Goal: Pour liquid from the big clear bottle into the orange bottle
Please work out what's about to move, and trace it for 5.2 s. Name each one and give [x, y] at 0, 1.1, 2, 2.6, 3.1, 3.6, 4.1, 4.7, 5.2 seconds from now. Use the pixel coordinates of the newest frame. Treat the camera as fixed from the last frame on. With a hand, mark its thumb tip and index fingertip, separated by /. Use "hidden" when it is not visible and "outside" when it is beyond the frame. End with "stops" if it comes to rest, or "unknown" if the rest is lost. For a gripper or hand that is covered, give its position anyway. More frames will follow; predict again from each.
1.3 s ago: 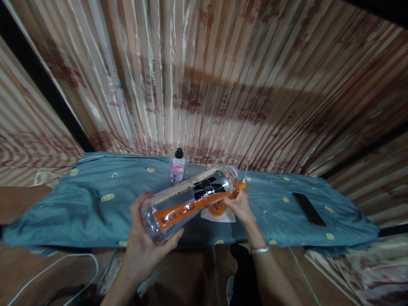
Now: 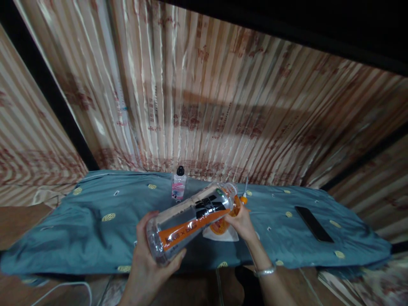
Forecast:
right hand: [218, 212]/[225, 201] [218, 212]/[227, 201] [220, 217]/[229, 192] [233, 224]/[233, 205] [231, 241]/[233, 232] [231, 235]/[236, 237] [237, 219]/[237, 193] [216, 216]/[227, 197] [217, 213]/[226, 200]

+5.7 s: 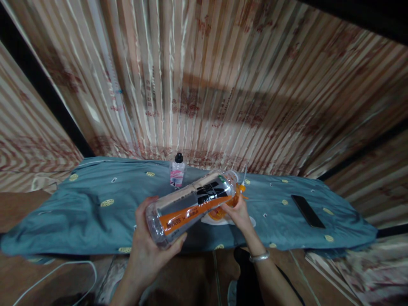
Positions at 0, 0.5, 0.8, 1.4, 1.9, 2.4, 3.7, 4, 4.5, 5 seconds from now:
right hand: [215, 200]/[224, 189] [215, 200]/[224, 188] [216, 200]/[224, 189] [215, 201]/[224, 189] [215, 201]/[224, 189] [216, 201]/[225, 190] [219, 200]/[223, 188] [225, 198]/[224, 186] [231, 191]/[225, 184] [232, 189]/[226, 177]

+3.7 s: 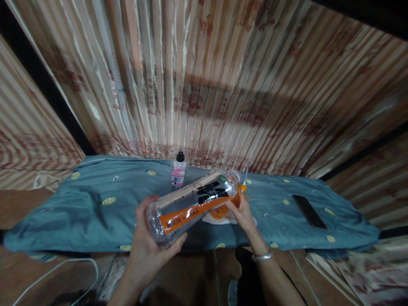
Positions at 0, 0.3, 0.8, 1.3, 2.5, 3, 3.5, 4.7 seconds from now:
right hand: [221, 199]/[225, 187] [226, 197]/[226, 185] [233, 190]/[226, 183] [233, 188]/[228, 176] [222, 195]/[230, 178] [221, 195]/[229, 176] stops

